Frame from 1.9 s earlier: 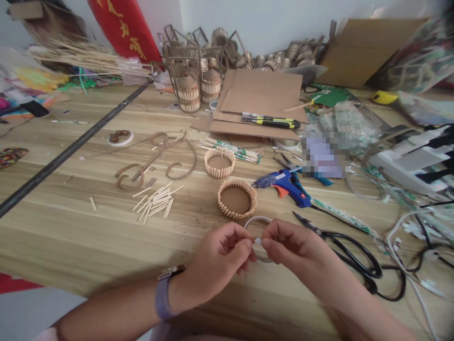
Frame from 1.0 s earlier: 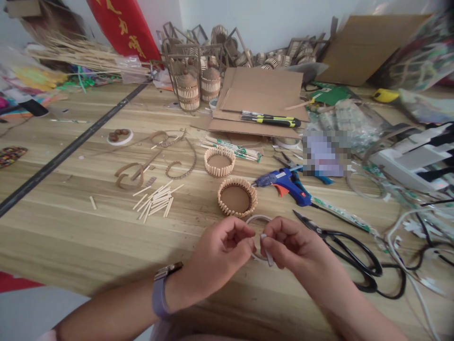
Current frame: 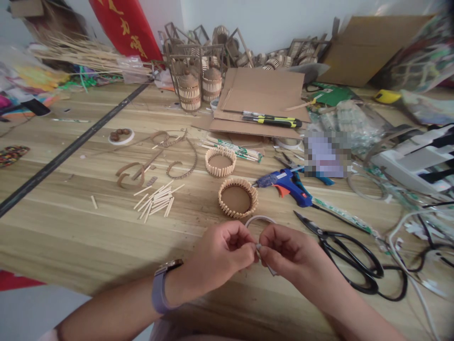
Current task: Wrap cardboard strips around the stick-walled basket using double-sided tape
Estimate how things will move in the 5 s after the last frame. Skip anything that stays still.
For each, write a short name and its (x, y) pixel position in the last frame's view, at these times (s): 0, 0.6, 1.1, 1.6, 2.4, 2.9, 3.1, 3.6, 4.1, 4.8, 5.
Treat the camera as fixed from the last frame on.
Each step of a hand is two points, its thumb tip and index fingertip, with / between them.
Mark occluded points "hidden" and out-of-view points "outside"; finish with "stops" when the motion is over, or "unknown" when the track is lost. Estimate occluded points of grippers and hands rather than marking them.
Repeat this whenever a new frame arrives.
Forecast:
short cardboard strip: (265, 260) (259, 246) (258, 253) (257, 250) (260, 254) (244, 219) (245, 219) (248, 225) (237, 200) (265, 186) (287, 184)
larger stick-walled basket: (238, 198) (238, 198) (238, 198) (238, 198) (238, 198) (238, 198) (238, 198) (238, 198) (236, 198) (241, 215) (237, 210)
left hand: (253, 252)/(250, 252) (249, 241)/(246, 241) (254, 248)/(250, 252) (252, 250)/(252, 256) (255, 252)/(254, 256) (238, 214)/(231, 219) (239, 217)/(232, 222) (242, 222)/(236, 229) (218, 202)/(213, 199) (252, 234)/(232, 193) (248, 222)/(227, 191)
right hand: (254, 250)/(264, 258) (273, 241)/(274, 247) (270, 243)/(268, 246) (267, 243)/(268, 249) (267, 244)/(278, 246) (313, 232)/(318, 232) (375, 221)/(360, 221) (267, 244)/(264, 244) (252, 213)/(247, 209) (259, 218)/(276, 199) (289, 212)/(297, 203)

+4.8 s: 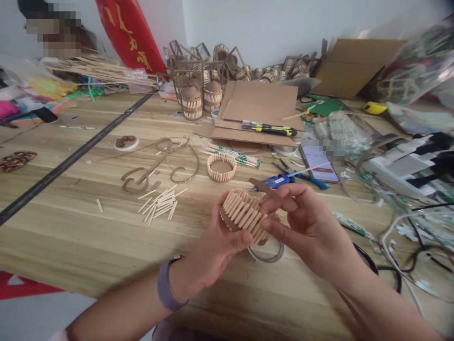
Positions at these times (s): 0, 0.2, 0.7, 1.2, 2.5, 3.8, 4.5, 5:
short cardboard strip: (265, 189) (284, 187) (254, 231) (252, 230) (251, 235) hidden hidden hidden
larger stick-walled basket: (243, 215) (239, 211) (238, 207) (240, 208) (242, 210) (248, 216) (248, 216) (261, 230)
left hand: (253, 232)/(233, 196) (250, 222)/(228, 194) (246, 221)/(223, 186) (247, 227)/(224, 188) (243, 221)/(222, 189) (255, 237)/(228, 191) (251, 238)/(240, 194) (266, 276)/(226, 191)
right hand: (260, 217)/(274, 200) (286, 211)/(293, 204) (266, 230)/(268, 245) (261, 231)/(266, 247) (256, 235)/(261, 249) (254, 244)/(249, 202) (269, 238)/(260, 197) (268, 274)/(285, 195)

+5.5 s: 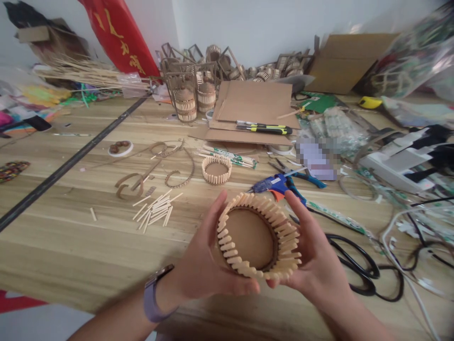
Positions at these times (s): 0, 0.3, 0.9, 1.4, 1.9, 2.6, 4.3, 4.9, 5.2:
larger stick-walled basket: (257, 236) (259, 237) (258, 249) (252, 239) (216, 205) (207, 187) stops
thin roll of double-sided tape: hidden hidden hidden hidden (261, 243) (357, 208) (370, 218) stops
long cardboard strip: hidden hidden hidden hidden hidden hidden (361, 76) (370, 302) (279, 278)
left hand: (262, 296)/(225, 193) (265, 295)/(229, 199) (258, 314)/(222, 189) (251, 290)/(220, 187) (216, 226)/(193, 183) (212, 219)/(207, 188) (235, 238)/(241, 231) (252, 259)/(267, 247) (223, 262)/(216, 282)
right hand: (266, 276)/(289, 192) (263, 290)/(283, 193) (267, 294)/(288, 195) (269, 271)/(275, 194) (268, 259)/(269, 266) (354, 223)/(353, 224) (344, 87)/(338, 90) (446, 316)/(430, 323) (335, 272)/(334, 286)

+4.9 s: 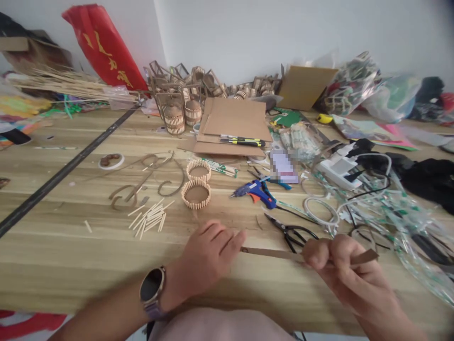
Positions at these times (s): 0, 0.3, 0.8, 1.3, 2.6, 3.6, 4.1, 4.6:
thin roll of double-sided tape: (320, 210) (320, 210) (320, 210) (320, 210) (245, 221) (253, 215) (248, 220) (241, 235)
long cardboard strip: (292, 256) (253, 262) (247, 256) (236, 258) (241, 255) stops
left hand: (232, 247)/(244, 237) (212, 256)/(207, 273) (211, 243)/(204, 248) (222, 259)/(227, 258) (227, 233)/(232, 231) (228, 246)/(231, 252) (237, 239)/(237, 242) (212, 263)/(217, 251)
right hand: (336, 261)/(332, 269) (292, 251)/(294, 263) (286, 254)/(296, 273) (298, 242)/(312, 259) (244, 237)/(242, 245) (252, 229)/(246, 228) (250, 236)/(242, 238) unknown

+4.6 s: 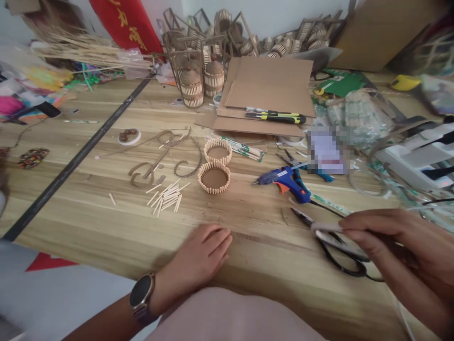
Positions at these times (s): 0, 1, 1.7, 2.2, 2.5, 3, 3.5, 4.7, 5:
thin roll of double-sided tape: (262, 231) (241, 254) (241, 251) (240, 248) (241, 248) (240, 247) (240, 253) (254, 258) (254, 258)
left hand: (227, 252)/(233, 241) (217, 263)/(222, 248) (215, 264)/(216, 251) (215, 263)/(216, 251) (215, 266)/(216, 251) (215, 262)/(215, 251) (216, 261)/(213, 250) (218, 259)/(215, 252) (218, 259)/(216, 253)

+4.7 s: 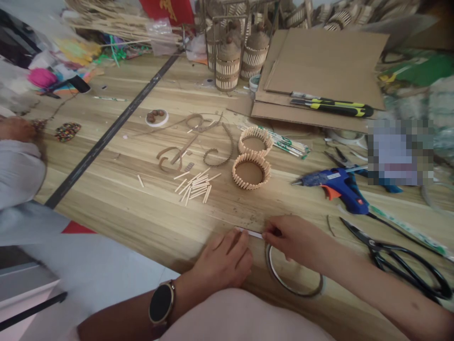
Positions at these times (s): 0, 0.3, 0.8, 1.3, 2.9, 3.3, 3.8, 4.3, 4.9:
thin roll of double-sided tape: (294, 268) (293, 267) (293, 271) (298, 273) hidden (391, 327) (305, 268) stops
long cardboard strip: (279, 242) (279, 242) (280, 245) (278, 245) (315, 295) (280, 247) (263, 232) (272, 236) (268, 232)
left hand: (249, 260)/(245, 251) (248, 260)/(245, 252) (247, 238)/(249, 235) (258, 240)/(257, 250) (269, 282)/(244, 271) (234, 234)/(236, 241) (240, 226)/(237, 234) (270, 240)/(266, 248) (261, 238)/(265, 245)
right hand: (268, 233)/(271, 247) (267, 231)/(271, 245) (269, 235)/(270, 247) (279, 243)/(279, 256) unknown

